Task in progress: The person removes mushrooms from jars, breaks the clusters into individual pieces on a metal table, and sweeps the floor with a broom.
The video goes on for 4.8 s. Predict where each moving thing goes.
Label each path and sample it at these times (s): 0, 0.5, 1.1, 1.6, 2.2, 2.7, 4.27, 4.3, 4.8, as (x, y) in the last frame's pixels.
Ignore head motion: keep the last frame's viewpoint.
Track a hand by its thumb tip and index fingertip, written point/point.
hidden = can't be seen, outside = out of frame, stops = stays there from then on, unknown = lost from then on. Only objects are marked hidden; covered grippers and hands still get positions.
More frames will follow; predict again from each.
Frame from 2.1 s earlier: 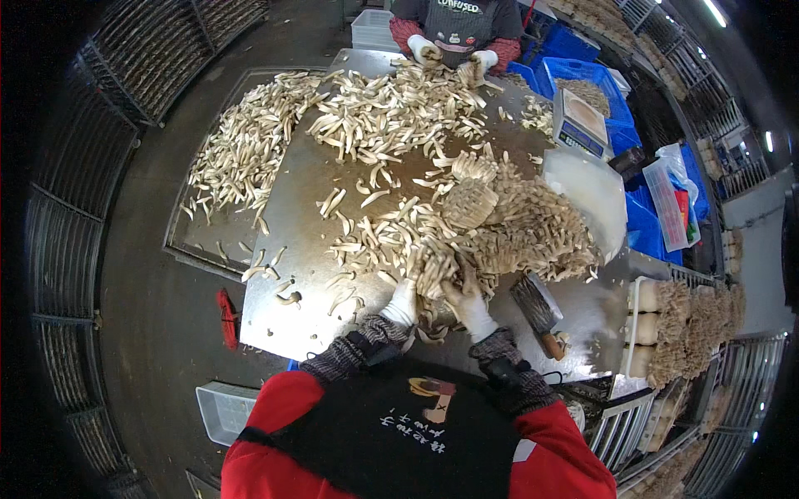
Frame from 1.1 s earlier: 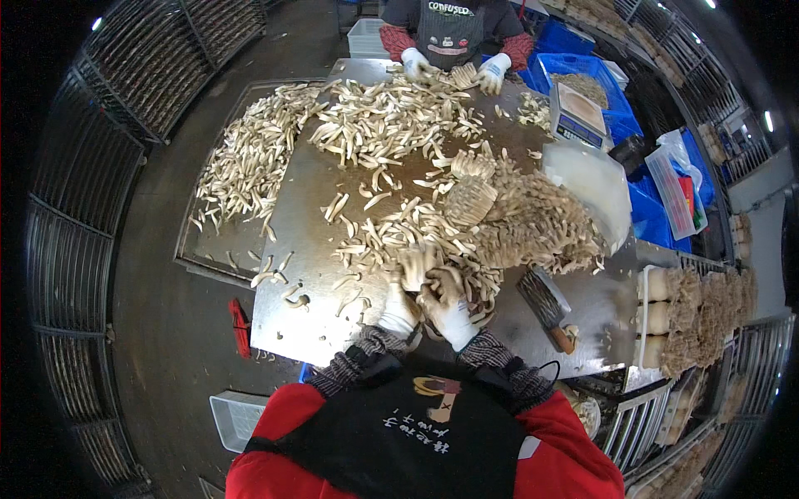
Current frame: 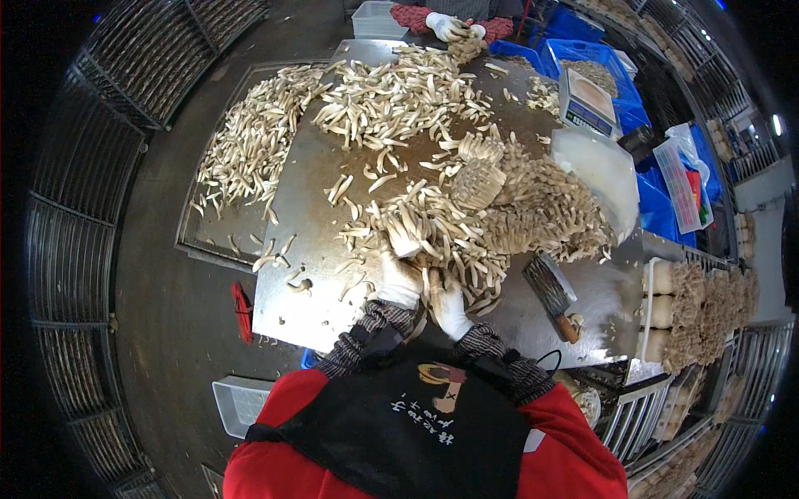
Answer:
pale long-stemmed mushroom cluster: (407, 237) (410, 238) (396, 233) (409, 245) (415, 246) (420, 247) (427, 253) stops
left hand: (380, 230)/(397, 212) (389, 233)/(405, 216) (372, 231)/(387, 212) (393, 237)/(414, 229) (391, 239)/(408, 222) (393, 243)/(411, 223) (411, 244)/(431, 226) (411, 244)/(431, 227) (405, 241)/(422, 224)
right hand: (430, 274)/(437, 257) (427, 270)/(429, 263) (424, 279)/(419, 265) (436, 251)/(446, 230) (435, 253)/(443, 236) (437, 268)/(442, 259) (467, 253)/(472, 246) (467, 250)/(470, 245) (463, 252)/(464, 246)

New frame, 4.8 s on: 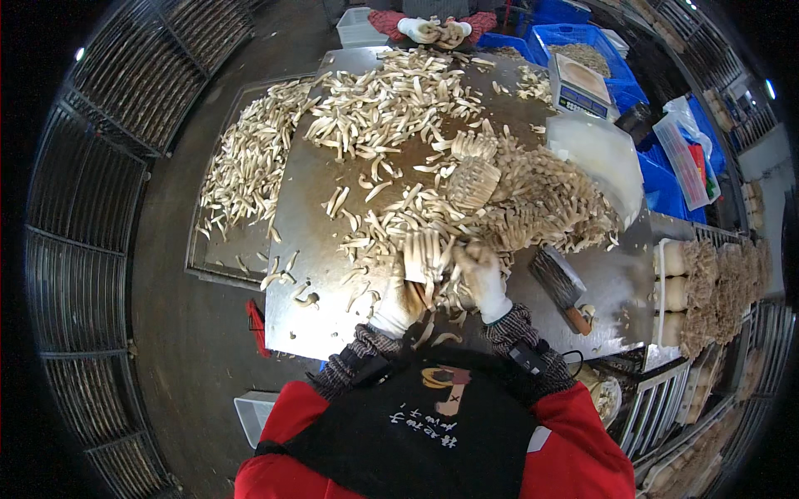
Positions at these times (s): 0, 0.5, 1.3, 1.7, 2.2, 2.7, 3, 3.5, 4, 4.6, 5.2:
pale long-stemmed mushroom cluster: (424, 256) (430, 257) (423, 249) (416, 249) (408, 245) (419, 257) (414, 255) (421, 261) (420, 270) (422, 268) (416, 266)
left hand: (401, 249)/(418, 230) (405, 251)/(424, 236) (437, 277)/(435, 251) (427, 265)/(428, 251) (408, 260)/(421, 248) (426, 270)/(435, 268) (425, 266)/(421, 248) (437, 282)/(428, 252) (430, 287)/(439, 278) (435, 286)/(443, 274) (424, 283)/(431, 268)
right hand: (463, 254)/(463, 247) (448, 259)/(447, 250) (447, 255)/(453, 247) (476, 244)/(465, 243) (462, 251)/(455, 249) (448, 274)/(455, 249) (439, 263)/(444, 245) (439, 268)/(440, 253) (444, 271)/(449, 264) (482, 254)/(471, 253) (464, 266)/(468, 259)

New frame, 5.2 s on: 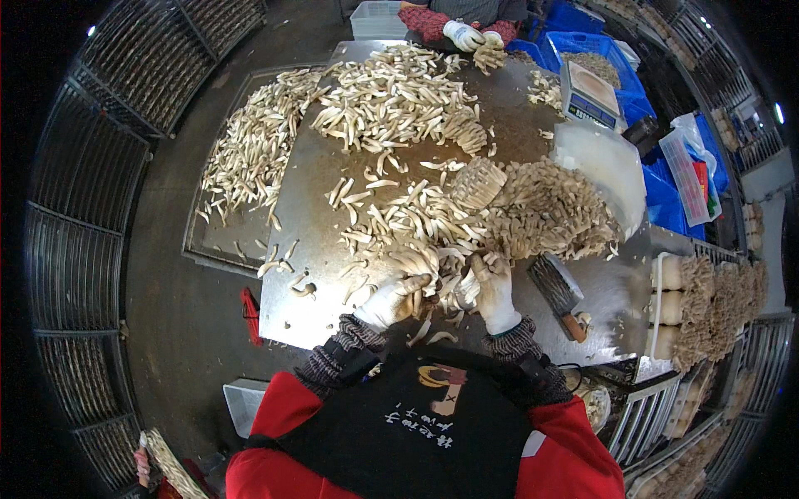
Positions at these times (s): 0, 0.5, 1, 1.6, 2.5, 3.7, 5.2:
pale long-stemmed mushroom cluster: (417, 263) (425, 263) (426, 259) (435, 258) (438, 258) (425, 259) (404, 275)
left hand: (424, 281)/(432, 266) (428, 283)/(438, 276) (428, 271)/(438, 268) (423, 262)/(443, 266) (438, 289)/(438, 270) (427, 268)/(432, 278) (388, 251)/(416, 252)
right hand: (465, 266)/(469, 259) (446, 273)/(445, 250) (443, 271)/(453, 246) (449, 278)/(452, 256) (441, 273)/(446, 249) (446, 278)/(444, 260) (440, 259)/(440, 242)

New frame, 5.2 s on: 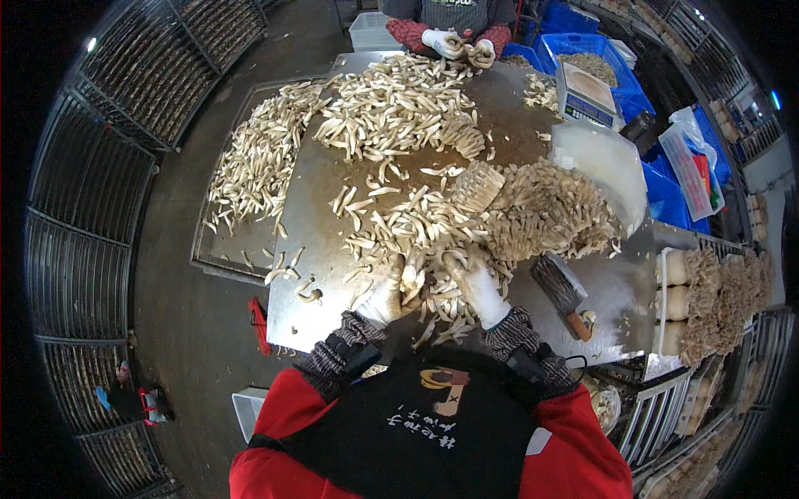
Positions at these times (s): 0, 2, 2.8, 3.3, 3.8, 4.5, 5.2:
large brown-capped mushroom cluster: (513, 238) (513, 238) (513, 238) (513, 238) (513, 238) (534, 243) (474, 282)
pile of loose mushroom pieces: (407, 231) (467, 255) (452, 236) (477, 262) (477, 262) (444, 180) (405, 213)
handful of mushroom scraps: hidden (514, 300) (577, 423) hidden hidden hidden hidden
left hand: (397, 251)/(425, 252) (445, 270)/(434, 247) (482, 287)/(489, 277) (546, 342)/(554, 330) (510, 360)/(526, 347) (465, 202)/(458, 192) (463, 277)/(458, 261)
right hand: (449, 259)/(449, 243) (514, 303)/(520, 293) (593, 413)/(588, 414) (582, 403)/(582, 402) (596, 419)/(598, 421) (562, 258)/(549, 244) (510, 262)/(509, 254)

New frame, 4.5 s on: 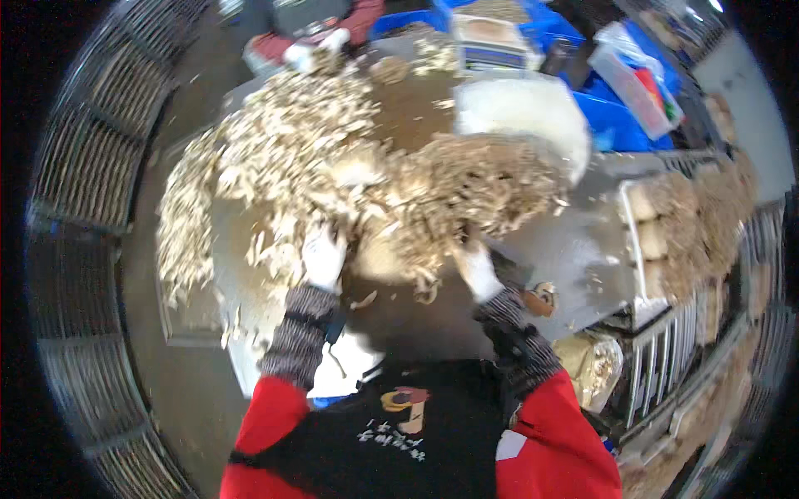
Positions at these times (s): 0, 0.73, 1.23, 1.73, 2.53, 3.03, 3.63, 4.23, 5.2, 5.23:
large brown-capped mushroom cluster: (422, 241) (387, 297) (374, 331) (383, 331) (370, 346) stops
small brown-capped mushroom clump: hidden hidden (338, 281) (322, 283) (343, 288) (298, 382) (270, 367) (296, 347) (292, 321) (298, 317)
pile of loose mushroom pieces: (306, 218) (294, 258) stops
left hand: (340, 226)/(331, 218) (375, 295)/(366, 280) (360, 289)/(347, 268) (345, 287)/(341, 284) (360, 297)/(345, 279) (311, 385)/(301, 387) (278, 368)/(277, 363) (303, 349)/(300, 337) (305, 320)/(292, 310) (315, 321)/(303, 309)
right hand: (458, 245)/(444, 231) (415, 262)/(414, 253) (372, 282)/(368, 267) (377, 273)/(387, 262) (367, 291)/(368, 271) (392, 263)/(391, 254) (395, 241)/(390, 243) (392, 257)/(390, 253) (342, 309)/(332, 289) (337, 310)/(328, 293)

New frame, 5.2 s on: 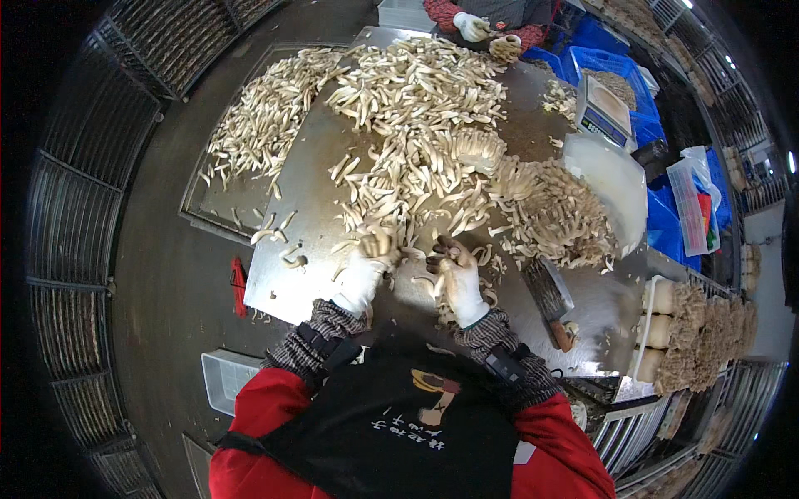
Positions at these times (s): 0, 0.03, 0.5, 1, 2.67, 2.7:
small brown-capped mushroom clump: (378, 242) (389, 241) (405, 234) (435, 244) (430, 261) (439, 261)
left hand: (395, 248)/(383, 232) (407, 253)/(398, 237) (414, 233)/(413, 225) (447, 256)/(448, 233) (438, 249)/(439, 239) (440, 255)/(441, 240)
right hand: (440, 257)/(439, 235) (435, 255)/(433, 236) (451, 234)/(450, 232) (436, 231)/(437, 225) (455, 250)/(459, 241) (451, 253)/(457, 241)

